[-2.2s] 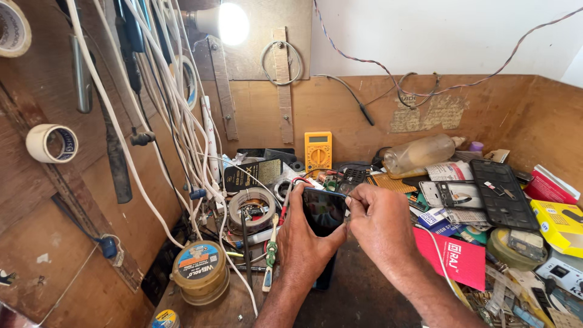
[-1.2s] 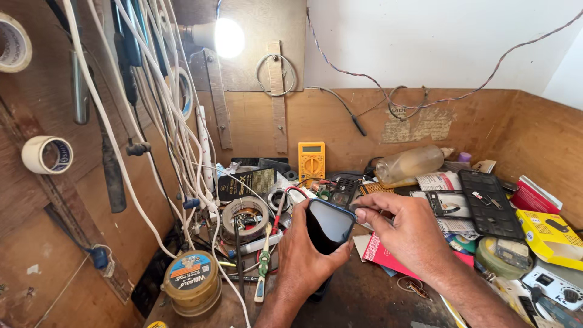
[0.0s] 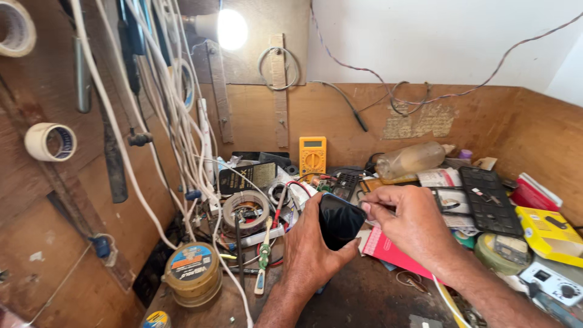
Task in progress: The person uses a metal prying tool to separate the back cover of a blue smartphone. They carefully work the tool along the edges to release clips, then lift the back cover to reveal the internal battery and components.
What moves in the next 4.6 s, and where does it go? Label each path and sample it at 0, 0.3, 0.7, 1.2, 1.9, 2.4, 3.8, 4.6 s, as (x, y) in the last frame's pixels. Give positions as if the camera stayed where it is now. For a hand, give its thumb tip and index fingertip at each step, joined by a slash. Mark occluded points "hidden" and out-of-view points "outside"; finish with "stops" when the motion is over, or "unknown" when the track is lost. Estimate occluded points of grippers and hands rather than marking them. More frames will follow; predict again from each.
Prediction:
blue smartphone: (339, 226) (342, 226) (352, 228) (346, 227) (351, 227) (351, 225) (353, 227) (357, 230)
flat metal prying tool: (363, 209) (365, 211) hidden hidden (362, 204) hidden (361, 200) (357, 198)
left hand: (354, 243)/(317, 193) (357, 242)/(320, 192) (367, 244)/(333, 194) (362, 242)/(330, 194) (365, 241)/(334, 196) (365, 240)/(332, 196) (368, 245)/(337, 196) (372, 252)/(340, 198)

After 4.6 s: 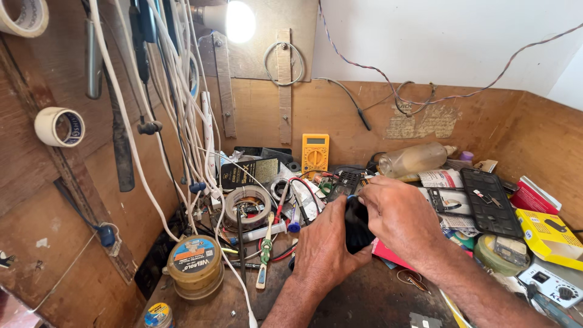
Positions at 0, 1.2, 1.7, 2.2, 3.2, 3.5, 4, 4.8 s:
blue smartphone: (357, 228) (362, 250) (327, 226) (318, 223) (312, 223) (304, 223) (309, 224) (330, 237)
flat metal prying tool: (358, 196) (383, 217) (385, 218) (372, 222) (370, 215) (361, 211) (371, 225) (393, 270)
left hand: (372, 250)/(341, 196) (357, 274)/(361, 224) (340, 247)/(317, 192) (333, 243)/(308, 185) (332, 243)/(305, 195) (326, 242)/(298, 195) (327, 242)/(300, 195) (342, 264)/(319, 193)
right hand: (368, 203)/(363, 198) (391, 221)/(381, 220) (375, 226)/(371, 225) (361, 233)/(362, 218) (349, 224)/(355, 219) (339, 222)/(344, 214) (363, 228)/(362, 224) (355, 219)/(344, 210)

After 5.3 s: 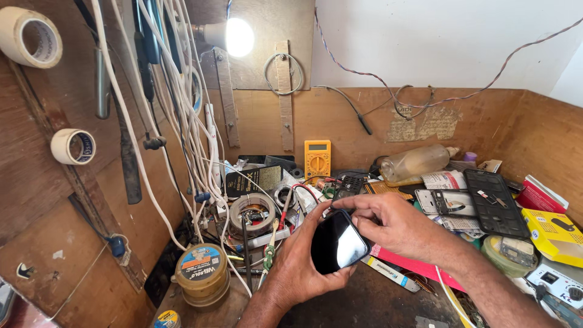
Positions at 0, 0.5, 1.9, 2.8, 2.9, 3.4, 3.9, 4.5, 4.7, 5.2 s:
blue smartphone: (337, 243) (346, 234) (327, 258) (331, 258) stops
left hand: (347, 273)/(323, 201) (308, 223)/(282, 204) (288, 207)/(298, 222) (293, 204)/(303, 219) (293, 205)/(304, 219) (294, 205)/(303, 217) (292, 206)/(301, 217) stops
right hand: (356, 225)/(335, 209) (381, 219)/(371, 195) (366, 284)/(358, 266) (354, 266)/(347, 257) (347, 262)/(346, 253) (335, 245)/(331, 237) (330, 240)/(326, 230) (365, 253)/(357, 243) (368, 274)/(356, 254) (368, 279)/(353, 237)

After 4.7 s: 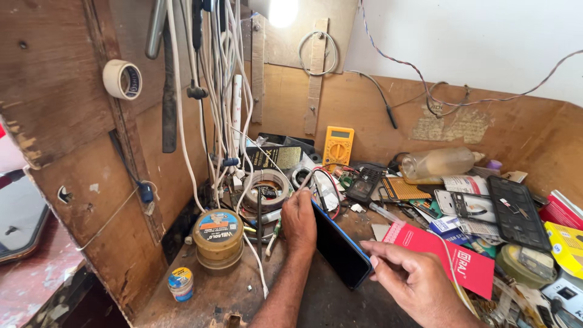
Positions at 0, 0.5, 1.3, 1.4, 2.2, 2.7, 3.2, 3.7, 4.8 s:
blue smartphone: (341, 246) (339, 246) (362, 224) (362, 224) (353, 228) stops
left hand: (304, 191)/(312, 205) (303, 190)/(309, 205) (359, 192)/(343, 183) (363, 191)/(347, 180) (365, 238)/(316, 200) (365, 235)/(319, 197) (366, 233)/(322, 190) (361, 230)/(322, 193) (356, 228)/(320, 195)
right hand: (376, 265)/(365, 244) (374, 271)/(363, 228) (399, 238)/(412, 195) (396, 246)/(410, 204) (384, 251)/(380, 227) (367, 237)/(359, 211) (366, 236)/(359, 211) (383, 231)/(381, 208) (380, 243)/(371, 236)

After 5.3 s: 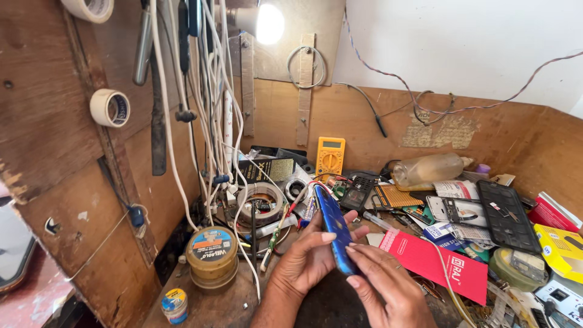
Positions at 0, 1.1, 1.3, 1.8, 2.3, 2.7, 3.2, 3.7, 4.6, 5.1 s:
blue smartphone: (334, 230) (348, 237) (350, 237) (353, 237) (352, 237) (353, 236) (353, 235) (367, 236) stops
left hand: (331, 238)/(339, 202) (351, 241)/(326, 207) (356, 243)/(328, 208) (358, 242)/(331, 208) (363, 240)/(350, 219) (363, 240)/(349, 216) (367, 240)/(341, 211) (387, 250)/(333, 205) (388, 253)/(336, 206) (384, 248)/(335, 206)
right hand: (353, 278)/(354, 252) (368, 271)/(366, 249) (370, 272)/(373, 242) (375, 275)/(379, 236) (377, 276)/(380, 238) (379, 274)/(382, 236) (384, 266)/(386, 237) (377, 219)/(375, 210) (374, 211)/(379, 213) (367, 201)/(359, 184)

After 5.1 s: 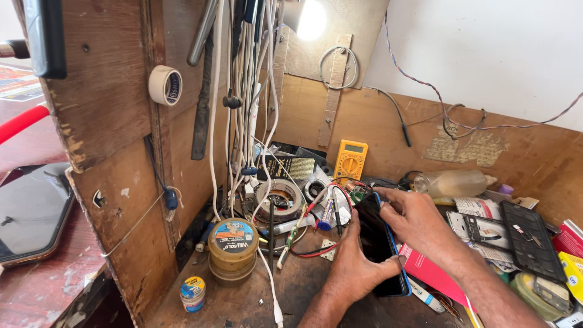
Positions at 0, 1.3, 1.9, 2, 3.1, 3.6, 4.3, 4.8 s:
blue smartphone: (380, 243) (366, 236) (372, 240) (371, 241) (375, 242) (374, 241) (375, 246) (365, 252)
left hand: (399, 259)/(350, 211) (376, 245)/(350, 206) (379, 251)/(355, 208) (379, 251)/(353, 208) (381, 254)/(360, 208) (378, 246)/(356, 208) (382, 251)/(351, 210) (373, 251)/(344, 208)
right hand: (386, 209)/(378, 192) (391, 266)/(378, 259) (398, 271)/(386, 264) (397, 271)/(385, 264) (388, 269)/(382, 258) (387, 266)/(384, 255) (388, 270)/(381, 255) (380, 269)/(358, 260)

